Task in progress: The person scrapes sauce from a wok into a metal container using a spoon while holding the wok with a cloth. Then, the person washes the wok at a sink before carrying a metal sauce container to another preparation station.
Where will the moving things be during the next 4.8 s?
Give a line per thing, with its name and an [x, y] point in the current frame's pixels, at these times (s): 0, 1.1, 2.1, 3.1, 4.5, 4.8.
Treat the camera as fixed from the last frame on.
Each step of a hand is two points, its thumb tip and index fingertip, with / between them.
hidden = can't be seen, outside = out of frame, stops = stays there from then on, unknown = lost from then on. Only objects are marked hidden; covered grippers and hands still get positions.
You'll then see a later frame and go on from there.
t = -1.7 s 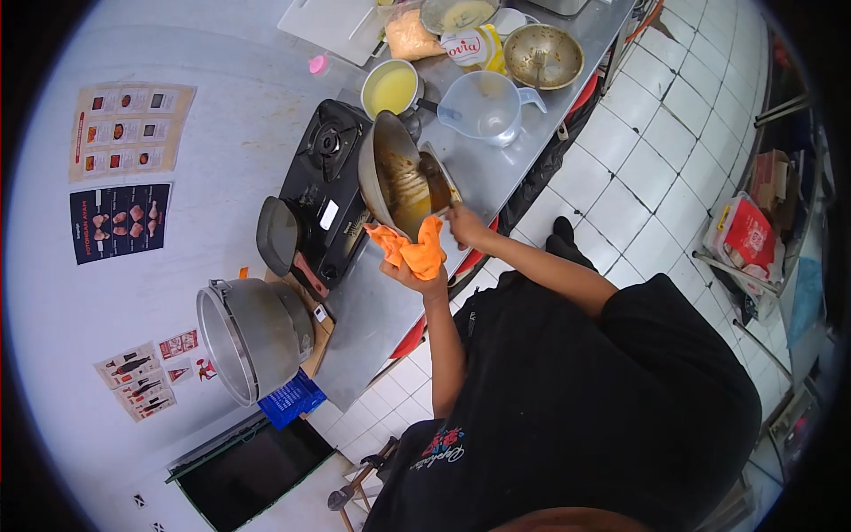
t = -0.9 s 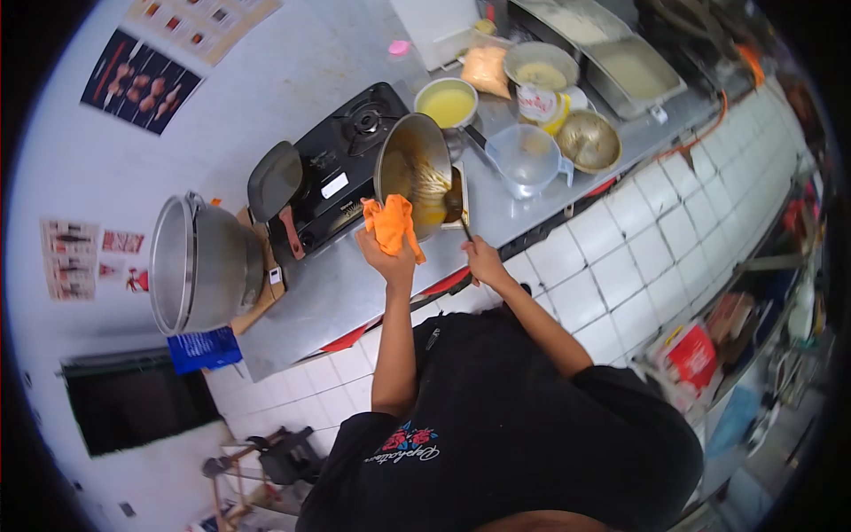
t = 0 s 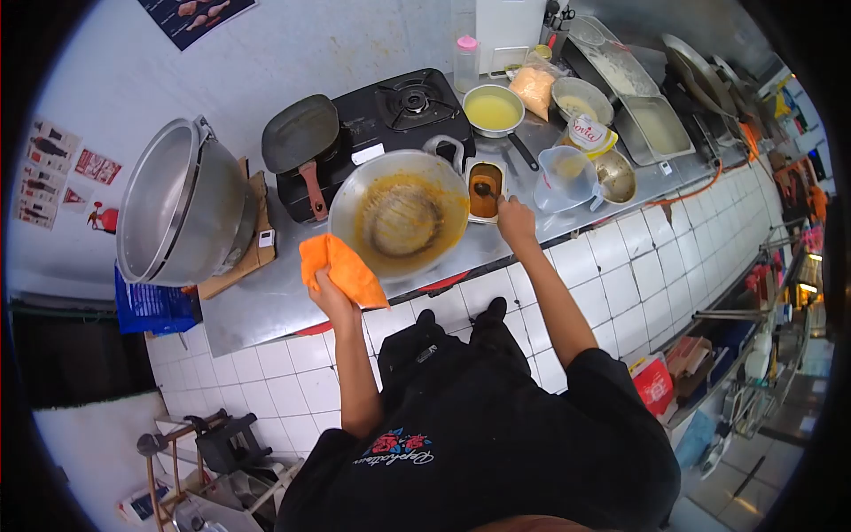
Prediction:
metal wok: [399, 215] [524, 389] outside outside outside outside
orange cloth: [342, 269] [441, 410] outside outside outside outside
left hand: [323, 266]/[321, 255] [430, 405]/[440, 390] outside outside outside outside
right hand: [504, 207]/[506, 206] [541, 465]/[542, 460] outside outside outside outside

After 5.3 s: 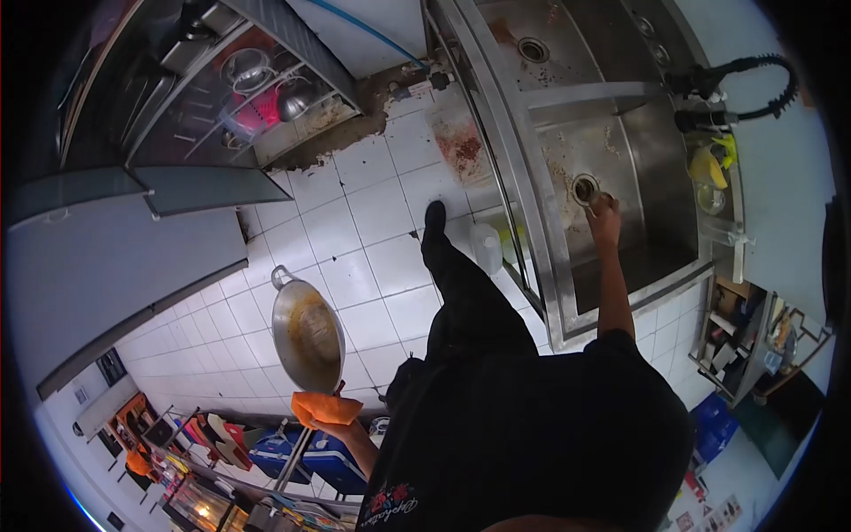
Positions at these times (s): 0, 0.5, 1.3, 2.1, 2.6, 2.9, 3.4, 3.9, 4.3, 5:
metal wok: [308, 335] [268, 193] [303, 189] [306, 205] [303, 209] [305, 188] [377, 82] [420, 63] [415, 72] [439, 93]
orange cloth: [326, 408] [264, 284] [270, 239] [267, 250] [262, 263] [263, 249] [291, 167] [317, 159] [314, 177] [343, 183]
metal sink drain strainer: [597, 203] [581, 141] [468, 136] [475, 161] [466, 157] [406, 171] [616, 181] [619, 175] [619, 175] [599, 180]
left hand: [308, 420]/[307, 394] [240, 281]/[250, 264] [277, 229]/[266, 237] [259, 226]/[256, 240] [259, 246]/[259, 253] [258, 231]/[265, 228] [268, 153]/[295, 136] [297, 136]/[310, 120] [296, 160]/[303, 136] [324, 155]/[334, 143]
right hand: [592, 208]/[598, 203] [577, 157]/[587, 157] [472, 143]/[473, 145] [471, 171]/[470, 176] [468, 169]/[466, 172] [421, 176]/[422, 182] [612, 183]/[614, 189] [635, 152]/[637, 150] [666, 119]/[667, 116] [585, 184]/[585, 187]

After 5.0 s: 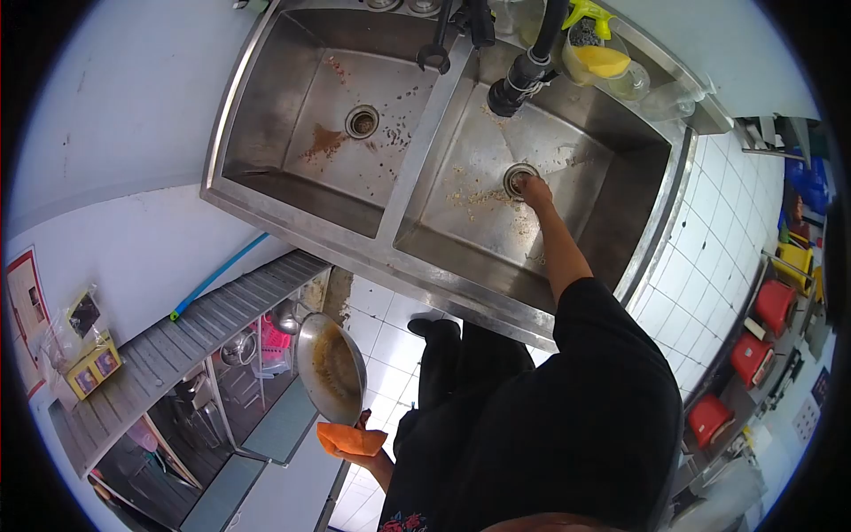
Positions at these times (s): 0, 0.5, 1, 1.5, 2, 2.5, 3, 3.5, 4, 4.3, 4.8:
metal wok: [331, 368] [324, 372] [385, 333] [508, 202] [500, 157] [484, 201] hidden hidden hidden hidden hidden
orange cloth: [351, 439] [348, 443] [366, 408] [477, 236] [479, 201] [414, 394] [467, 495] [546, 498] [662, 458] [706, 445] [733, 438]
black faucet spray head: [509, 93] [509, 93] [509, 93] [509, 93] [534, 85] [520, 83] hidden hidden hidden hidden hidden
left hand: [329, 445]/[327, 418] [325, 447]/[322, 423] [349, 412]/[350, 381] [466, 236]/[459, 220] [474, 200]/[462, 205] [394, 409]/[390, 396] [467, 511]/[462, 505] [545, 510]/[548, 506] [665, 470]/[672, 461] [714, 452]/[718, 448] [742, 437]/[744, 436]
right hand: [516, 185]/[520, 183] [477, 51]/[474, 29] [497, 118]/[488, 110] [522, 112]/[516, 77] [519, 109]/[518, 86] [505, 121]/[511, 89] [447, 350]/[431, 334] [432, 478]/[427, 476] [663, 469]/[664, 470] [699, 460]/[702, 460] [731, 453]/[731, 451]

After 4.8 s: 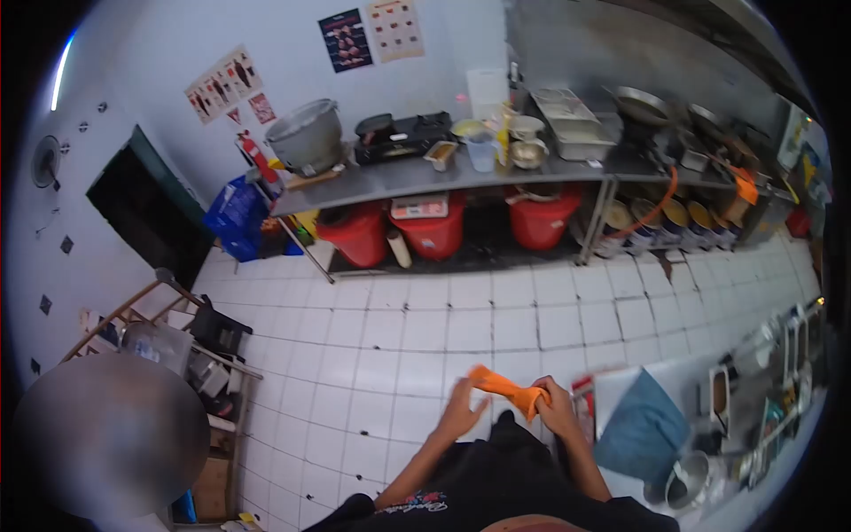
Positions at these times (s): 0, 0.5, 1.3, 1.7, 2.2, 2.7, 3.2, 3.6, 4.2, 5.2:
orange cloth: [509, 390] [412, 254] [384, 181] stops
dark long-handled spoon: hidden hidden [438, 156] [438, 156] [434, 153] [444, 179] [526, 250] [597, 320] [702, 416] [794, 397]
narrow metal container of orange sauce: [441, 154] [441, 154] [441, 154] [443, 154] [438, 156] [454, 181] [541, 263] [607, 331] [696, 425] [790, 406]
left hand: [487, 401]/[484, 384] [394, 246]/[395, 246] [393, 176]/[388, 173] [430, 149]/[431, 155] [429, 150]/[431, 153] [440, 172]/[442, 175] [534, 240]/[535, 246] [614, 318]/[612, 325] [717, 416]/[711, 413] [522, 362]/[519, 365]
right hand: [537, 395]/[535, 388] [405, 224]/[405, 218] [445, 170]/[446, 173] [468, 198]/[472, 204] [371, 303]/[373, 307] [425, 337]/[429, 340] [539, 315]/[552, 313] [594, 342]/[640, 300] [696, 453]/[731, 402] [782, 422]/[806, 395]

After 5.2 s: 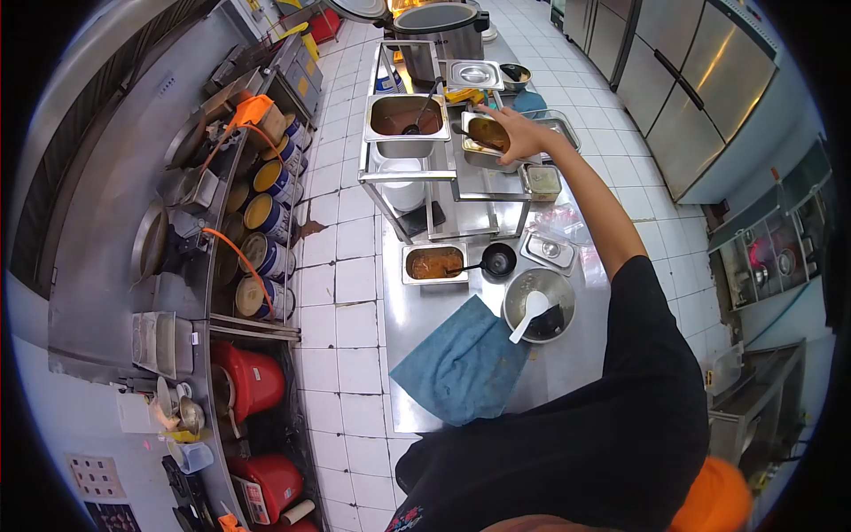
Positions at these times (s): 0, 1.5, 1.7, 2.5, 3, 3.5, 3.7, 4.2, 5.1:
dark long-handled spoon: [475, 136] hidden hidden hidden hidden hidden hidden hidden [477, 182]
narrow metal container of orange sauce: [487, 137] [490, 172] stops
left hand: [383, 488]/[387, 484] [383, 424]/[388, 426] [405, 431]/[409, 428] [630, 394]/[630, 396] [696, 303]/[691, 314] [727, 268]/[723, 271] [729, 275]/[725, 274] [713, 312]/[711, 310] [665, 302]/[664, 303]
right hand: [505, 162]/[482, 107] [580, 470]/[582, 460] [595, 503]/[597, 497] [653, 402]/[646, 385] [733, 314]/[728, 314] [732, 221]/[730, 223] [727, 190]/[721, 190] [738, 279]/[730, 286] [610, 200]/[603, 202]

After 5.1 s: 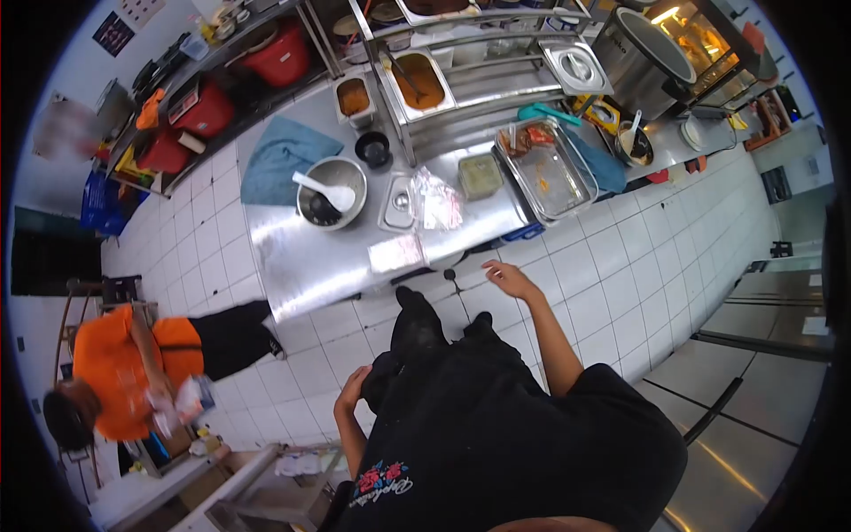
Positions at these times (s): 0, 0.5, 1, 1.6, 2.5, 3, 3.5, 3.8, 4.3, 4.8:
flat stack of small plastic bags: [395, 253] [395, 253] [373, 267] [392, 257] stops
wide metal container of dark brown sauce: [436, 7] [436, 7] [436, 7] [436, 7] outside outside [500, 12] [509, 85] [458, 207] [482, 231]
metal sauce ladle: hidden [449, 15] [449, 15] [449, 15] [435, 21] outside [505, 45] [528, 120] [474, 227] [498, 249]
left hand: [368, 364]/[375, 368] [343, 282]/[346, 284] [353, 269]/[356, 268] [342, 248]/[348, 239] [396, 2]/[395, 13] outside [462, 10]/[462, 23] [475, 84]/[475, 95] [421, 216]/[423, 223] [450, 237]/[448, 243]
right hand: [489, 276]/[486, 268] [433, 245]/[427, 241] [393, 255]/[380, 253] [416, 205]/[395, 207] outside outside outside/[537, 2] [546, 63]/[544, 69] [491, 180]/[492, 184] [514, 212]/[512, 218]

